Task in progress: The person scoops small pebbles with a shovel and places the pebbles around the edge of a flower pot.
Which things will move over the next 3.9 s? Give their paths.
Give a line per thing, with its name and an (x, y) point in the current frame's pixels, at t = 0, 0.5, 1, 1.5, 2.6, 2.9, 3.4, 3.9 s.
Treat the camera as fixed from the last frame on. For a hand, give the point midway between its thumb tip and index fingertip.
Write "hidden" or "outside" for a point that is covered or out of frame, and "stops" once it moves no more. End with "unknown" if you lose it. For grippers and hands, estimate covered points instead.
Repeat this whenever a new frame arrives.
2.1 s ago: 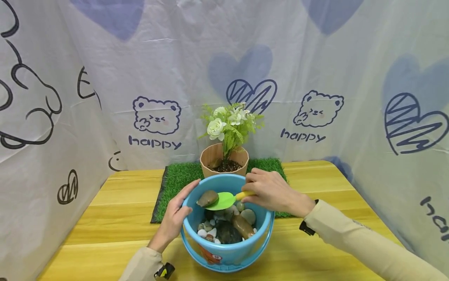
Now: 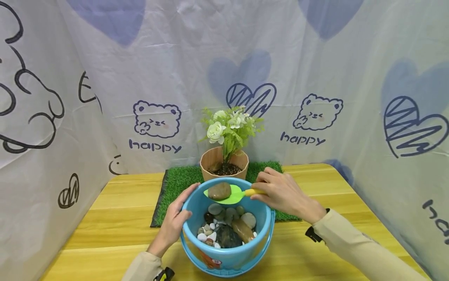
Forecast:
green toy shovel with yellow handle: (233, 194) (234, 195) (237, 183) (239, 170) (235, 167) stops
large brown oval pebble: (219, 191) (220, 191) (223, 178) (226, 165) (222, 170) (221, 172) (214, 170) (214, 170)
right hand: (249, 192) (250, 193) (252, 182) (252, 170) (241, 162) (242, 160) (246, 156) (248, 159)

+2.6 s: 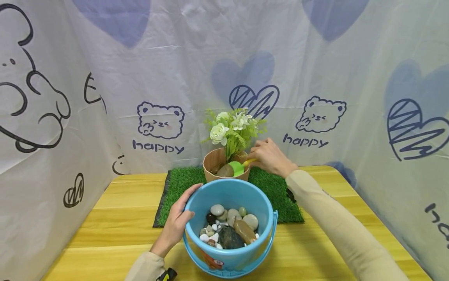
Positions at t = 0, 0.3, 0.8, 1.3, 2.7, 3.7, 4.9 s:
green toy shovel with yellow handle: (238, 168) (239, 166) (239, 164) (237, 165) (236, 176) (231, 216) (225, 220)
right hand: (244, 163) (244, 161) (248, 158) (251, 160) (253, 184) (250, 209) (240, 211)

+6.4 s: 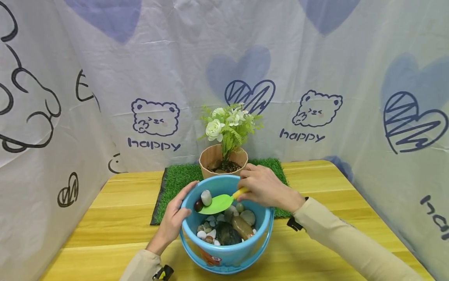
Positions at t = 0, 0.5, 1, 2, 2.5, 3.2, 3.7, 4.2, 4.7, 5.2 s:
green toy shovel with yellow handle: (220, 204) (219, 203) (218, 201) (224, 200) (232, 198) (237, 196) (237, 196) (239, 188) (243, 171) (245, 166)
whitish oval pebble: (206, 197) (201, 203) (200, 199) (213, 195) (221, 193) (226, 190) (227, 191) (229, 182) (236, 164) (237, 162)
small dark red pebble: (199, 205) (194, 208) (193, 205) (202, 200) (210, 198) (214, 192) (215, 193) (217, 183) (225, 163) hidden
right hand: (236, 193) (234, 191) (234, 190) (239, 189) (247, 189) (253, 190) (254, 190) (255, 184) (258, 170) (257, 166)

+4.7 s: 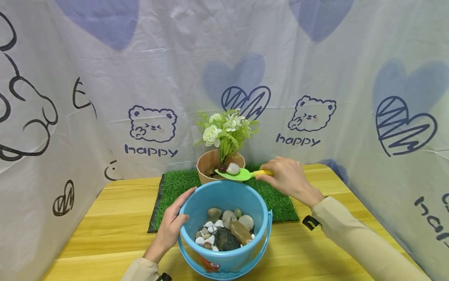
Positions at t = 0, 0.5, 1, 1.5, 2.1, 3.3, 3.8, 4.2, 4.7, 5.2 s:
green toy shovel with yellow handle: (241, 175) (242, 171) (243, 168) (243, 168) (240, 166) (233, 177) (230, 183) (228, 199) (227, 217) (228, 218)
right hand: (255, 174) (254, 170) (255, 169) (254, 168) (252, 168) (247, 181) (247, 187) (245, 198) (244, 208) (244, 208)

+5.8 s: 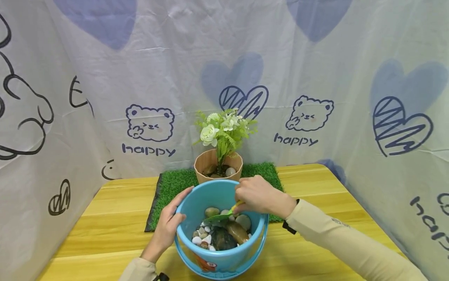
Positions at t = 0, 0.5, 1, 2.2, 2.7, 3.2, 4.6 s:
green toy shovel with yellow handle: (221, 217) (218, 217) (221, 210) (214, 206) (214, 206) (215, 206) (228, 197)
olive-beige pebble: (212, 212) (213, 211) (209, 210) (198, 205) (198, 205) (198, 205) (211, 194)
right hand: (238, 207) (233, 207) (235, 201) (231, 198) (230, 197) (230, 198) (244, 192)

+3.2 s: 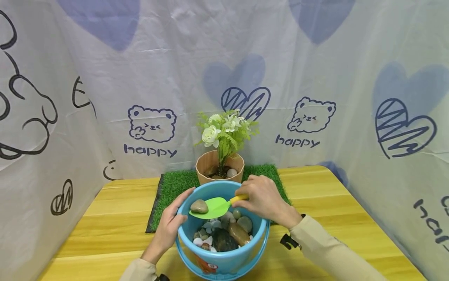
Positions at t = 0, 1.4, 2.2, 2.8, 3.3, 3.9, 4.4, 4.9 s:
green toy shovel with yellow handle: (216, 207) (229, 198) (234, 179) (233, 169) (231, 169) (230, 170) (229, 166) (226, 164)
olive-beige pebble: (199, 206) (212, 195) (224, 177) (223, 167) (221, 169) hidden hidden hidden
right hand: (232, 199) (245, 193) (249, 176) (244, 168) (240, 165) (238, 165) (241, 163) (241, 166)

